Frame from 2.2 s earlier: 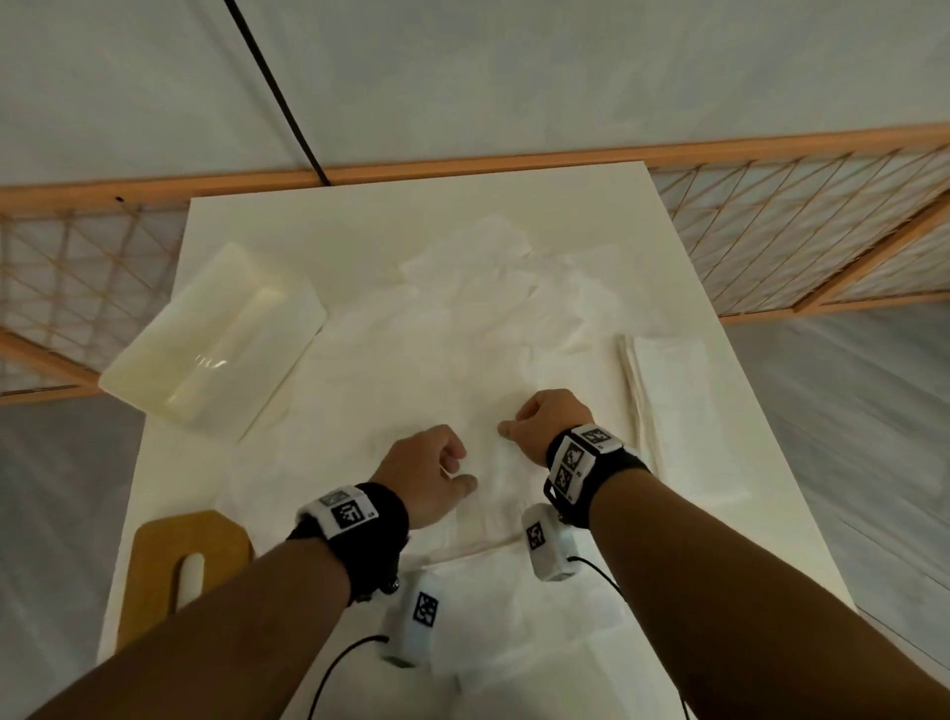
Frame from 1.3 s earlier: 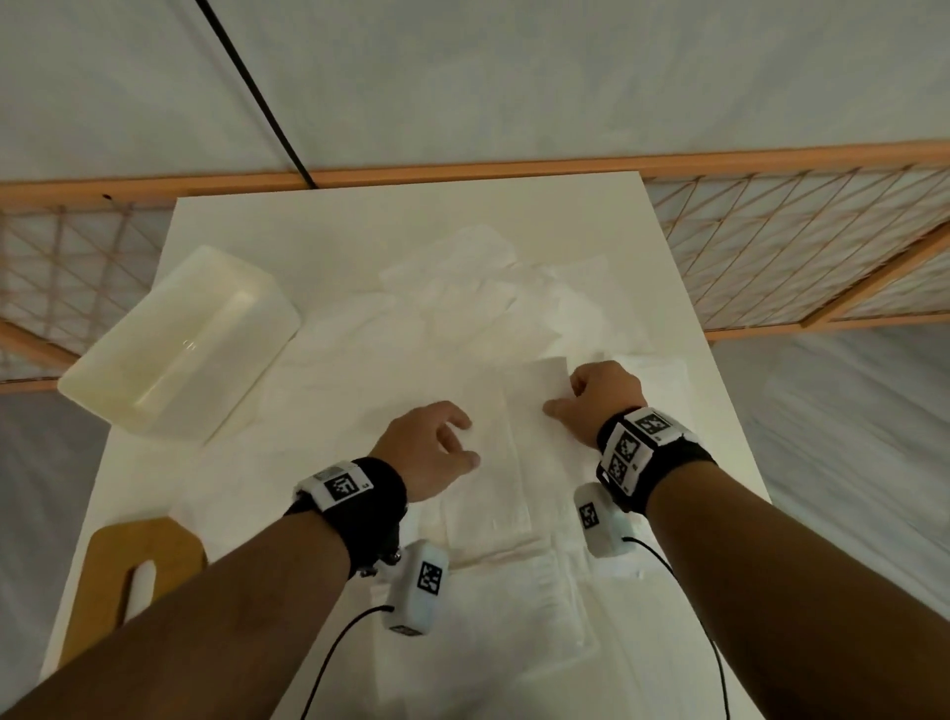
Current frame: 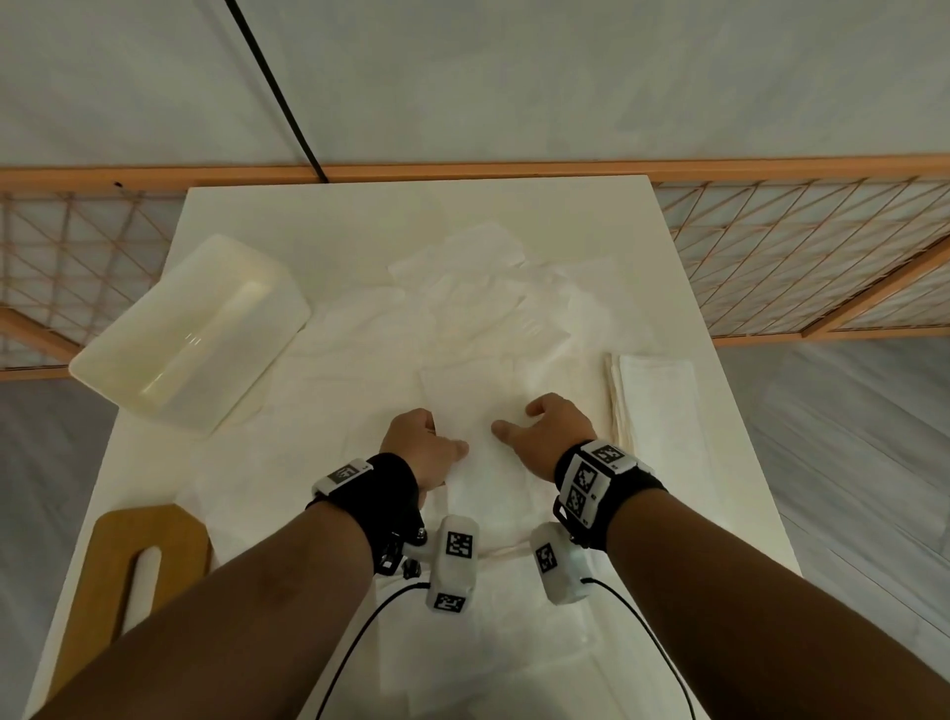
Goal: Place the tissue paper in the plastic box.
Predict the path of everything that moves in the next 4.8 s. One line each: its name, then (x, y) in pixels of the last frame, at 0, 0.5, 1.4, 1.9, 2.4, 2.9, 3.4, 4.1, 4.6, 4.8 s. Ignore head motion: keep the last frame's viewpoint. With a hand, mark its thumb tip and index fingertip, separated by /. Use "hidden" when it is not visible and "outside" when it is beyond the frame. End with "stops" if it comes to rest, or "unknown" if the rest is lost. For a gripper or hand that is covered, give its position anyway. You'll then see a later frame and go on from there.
white tissue sheet: (478, 445) (483, 428) (495, 601) stops
white tissue sheet: hidden hidden (525, 440) (519, 448) (514, 449) (513, 445) (515, 430) (481, 433) (468, 427) (478, 420)
left hand: (467, 446)/(456, 438) (480, 416)/(478, 438) (493, 607)/(506, 567) (510, 470)/(492, 431) (521, 484)/(503, 427) (535, 481)/(507, 420) (534, 434)/(497, 409) (465, 406)/(448, 427) (468, 403)/(447, 405) (488, 390)/(455, 380)
right hand: (494, 420)/(524, 413) (500, 453)/(512, 454) (559, 387)/(585, 367) (524, 424)/(555, 426) (529, 416)/(560, 411) (513, 420)/(546, 420) (535, 385)/(541, 399) (490, 418)/(520, 415) (487, 393)/(498, 405) (491, 390)/(495, 394)

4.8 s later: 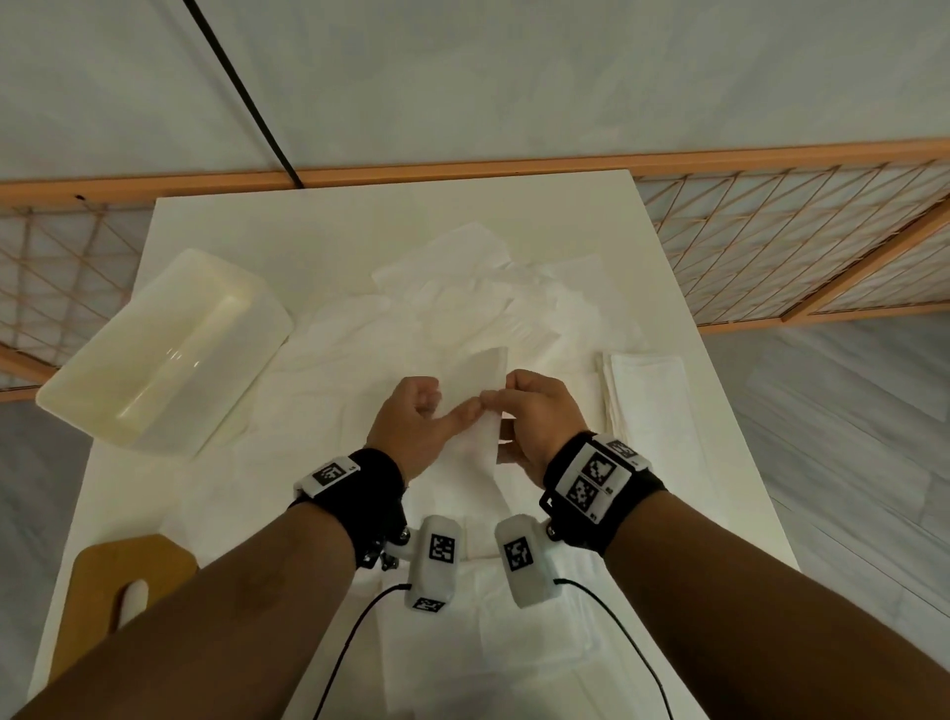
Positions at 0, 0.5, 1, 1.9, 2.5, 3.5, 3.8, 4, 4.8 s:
white tissue sheet: (472, 430) (509, 573) (492, 594) (479, 597) (479, 597) (479, 597) hidden hidden hidden
white tissue sheet: hidden hidden (502, 443) (505, 450) (465, 431) (440, 436) (503, 585) (491, 594) (486, 604)
white tissue sheet: hidden hidden hidden hidden hidden hidden hidden (504, 448) (463, 445)
left hand: (480, 399)/(446, 389) (505, 556)/(508, 551) (522, 588)/(507, 532) (472, 385)/(472, 385) (418, 362)/(372, 363) (441, 413)/(436, 402) (490, 601)/(498, 572) (499, 582)/(489, 535) (420, 413)/(411, 424)
right hand: (483, 399)/(488, 403) (580, 392)/(575, 385) (534, 392)/(539, 372) (534, 373)/(539, 376) (520, 407)/(557, 365) (561, 398)/(550, 384) (545, 407)/(521, 369) (540, 410)/(528, 382) (500, 423)/(504, 413)

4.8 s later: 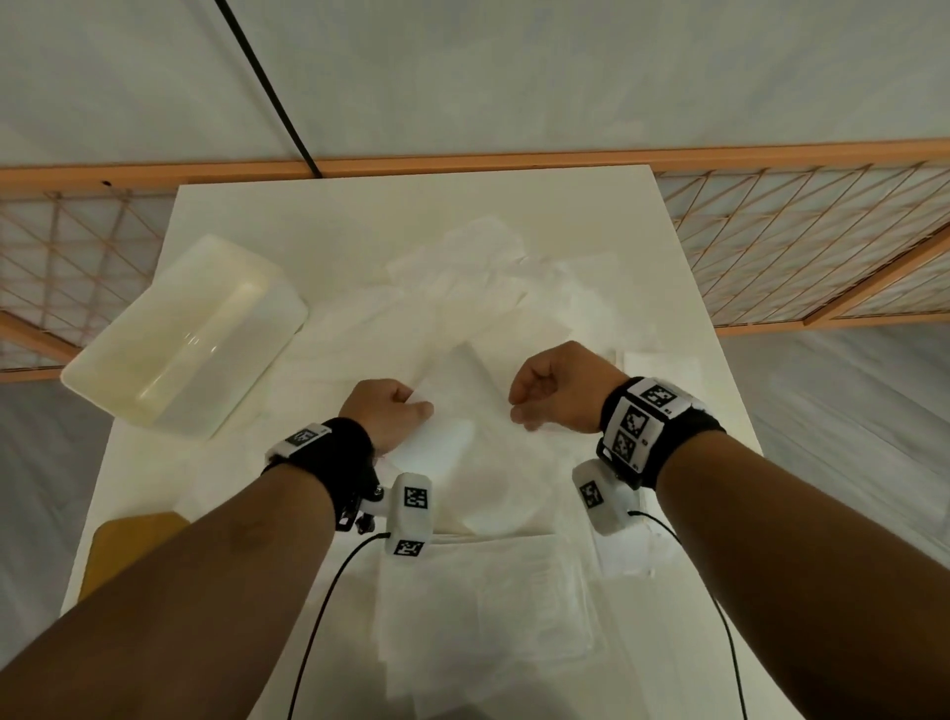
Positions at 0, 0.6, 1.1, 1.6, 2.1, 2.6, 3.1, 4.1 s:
white tissue sheet: (472, 438) (464, 451) (475, 436) (470, 419) (469, 683) stops
white tissue sheet: hidden hidden hidden hidden (528, 447) (525, 441) (483, 394) (512, 420)
left hand: (430, 404)/(421, 415) (420, 358)/(422, 396) (443, 421)/(445, 376) (465, 422)/(478, 403) (511, 533)/(494, 498) (501, 456)/(480, 433) (461, 392)/(453, 393) (482, 389)/(484, 384)
right hand: (509, 417)/(514, 407) (486, 445)/(487, 440) (462, 434)/(483, 382) (563, 326)/(559, 352) (540, 418)/(561, 387) (553, 423)/(541, 412) (517, 357)/(536, 326) (533, 346)/(562, 339)

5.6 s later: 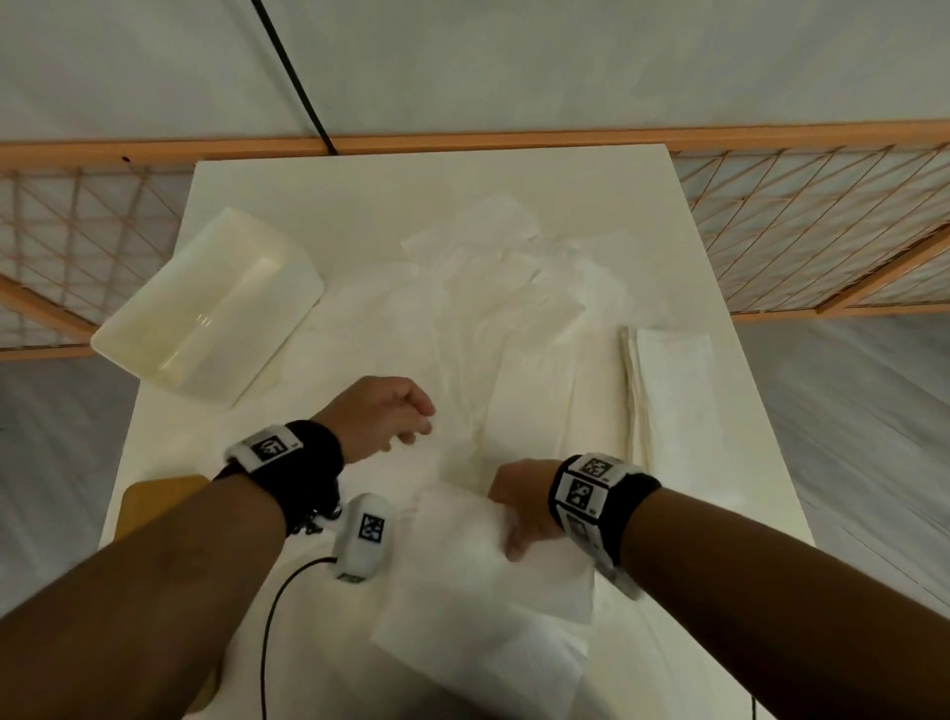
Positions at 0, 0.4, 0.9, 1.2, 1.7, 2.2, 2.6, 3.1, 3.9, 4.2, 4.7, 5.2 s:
white tissue sheet: (478, 653) (478, 653) (470, 713) (485, 647) (489, 492) (501, 532) stops
white tissue sheet: (497, 552) (488, 535) (485, 535) (485, 535) hidden hidden hidden hidden hidden hidden hidden hidden
white tissue sheet: (531, 408) (531, 408) (531, 408) (531, 408) (531, 408) (531, 408) (531, 408) (538, 406) (533, 403) (542, 403) (548, 384) (514, 402)
left hand: (428, 426)/(428, 418) (468, 669)/(481, 606) (464, 684)/(476, 657) (486, 607)/(475, 610) (454, 486)/(459, 459) (454, 589)/(459, 584) (468, 456)/(448, 458) (530, 408)/(494, 398) (534, 398)/(526, 388) (504, 393)/(498, 386) (522, 383)/(506, 390) (435, 380)/(437, 385)
right hand: (506, 552)/(500, 507) (503, 547)/(491, 476) (490, 526)/(492, 468) (458, 507)/(492, 505) (517, 457)/(501, 450) (512, 485)/(522, 466) (494, 544)/(492, 525) (563, 400)/(588, 370) (558, 341)/(560, 371) (544, 376)/(582, 370) (546, 375)/(591, 357) (517, 398)/(514, 398)

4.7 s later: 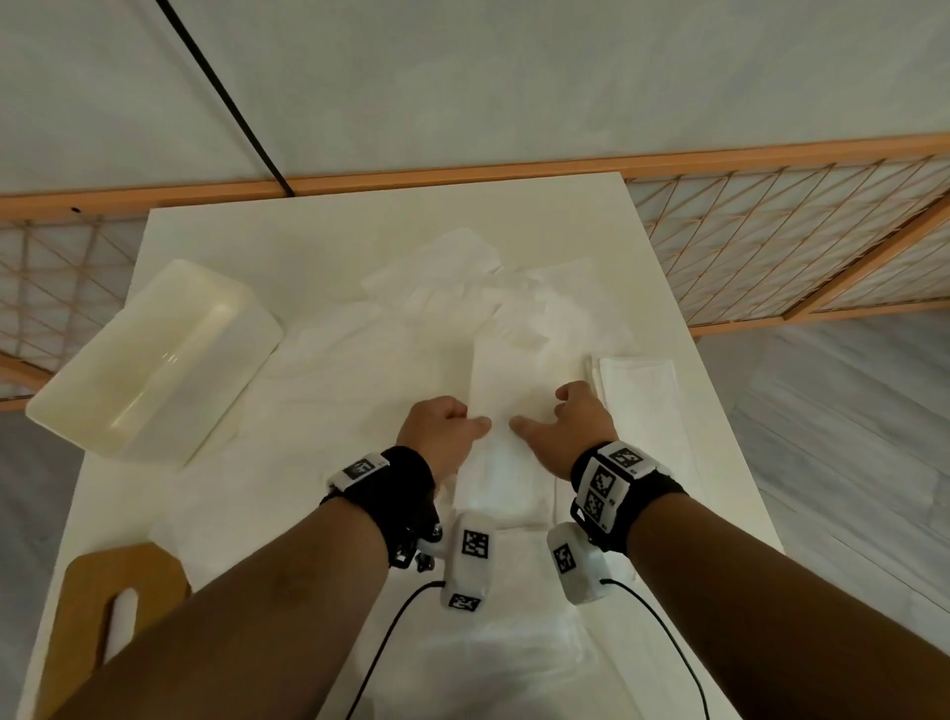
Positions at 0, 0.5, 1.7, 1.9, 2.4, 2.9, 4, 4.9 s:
white tissue sheet: (508, 428) (470, 452) (475, 600) (468, 603) (468, 603) (468, 603) (468, 603) hidden
white tissue sheet: hidden (349, 429) (341, 452) (342, 457) (434, 325) (435, 398) (456, 433) (482, 613)
left hand: (486, 423)/(469, 433) (395, 427)/(397, 433) (360, 433)/(345, 417) (346, 409)/(330, 406) (400, 300)/(385, 298) (368, 386)/(367, 388) (412, 421)/(406, 389) (501, 461)/(475, 455)
right hand: (510, 413)/(556, 390) (479, 441)/(477, 440) (490, 612)/(501, 538) (507, 586)/(503, 547) (449, 437)/(500, 356) (474, 386)/(482, 371) (489, 415)/(497, 348) (498, 499)/(504, 482)

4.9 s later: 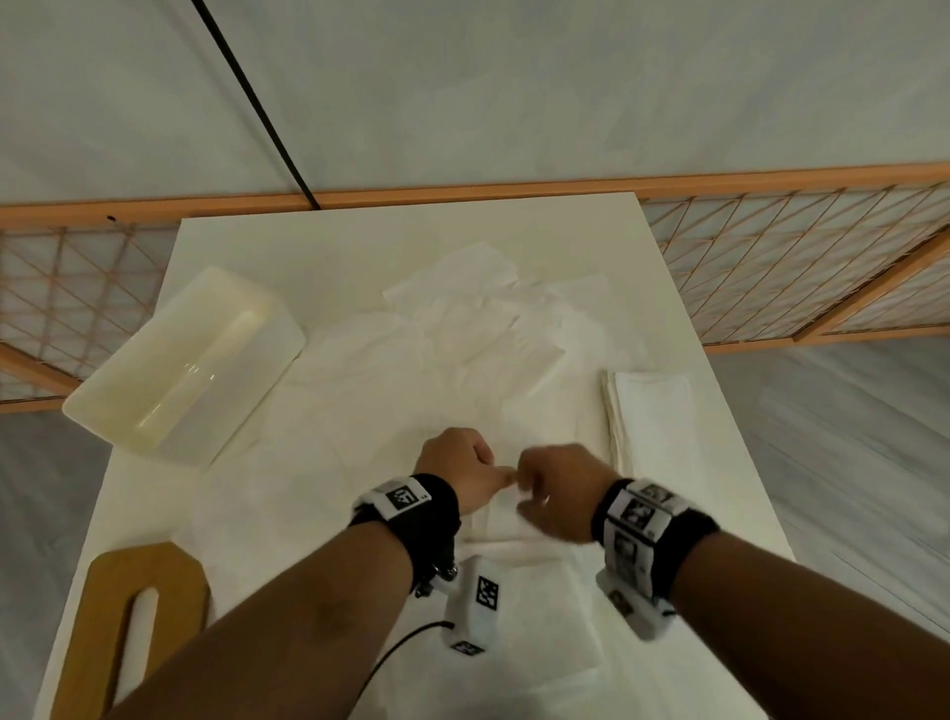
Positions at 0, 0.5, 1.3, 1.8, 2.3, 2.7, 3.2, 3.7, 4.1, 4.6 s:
white tissue sheet: (497, 438) (501, 437) (492, 377) (477, 427) (481, 426) (475, 415) (472, 418) (474, 413) stops
left hand: (519, 469)/(493, 462) (528, 470)/(495, 451) (440, 385)/(448, 387) (407, 415)/(398, 415) (411, 416)/(404, 415) (406, 401)/(396, 402) (424, 408)/(392, 387) (421, 408)/(413, 392) (409, 381)/(406, 384) (392, 376)/(379, 383)
right hand: (516, 506)/(522, 490) (549, 428)/(541, 405) (536, 312)/(546, 319) (541, 392)/(558, 376) (540, 404)/(549, 390) (542, 382)/(565, 389) (532, 399)/(556, 405) (531, 415)/(539, 373) (540, 405)/(552, 386) (521, 380)/(541, 361)

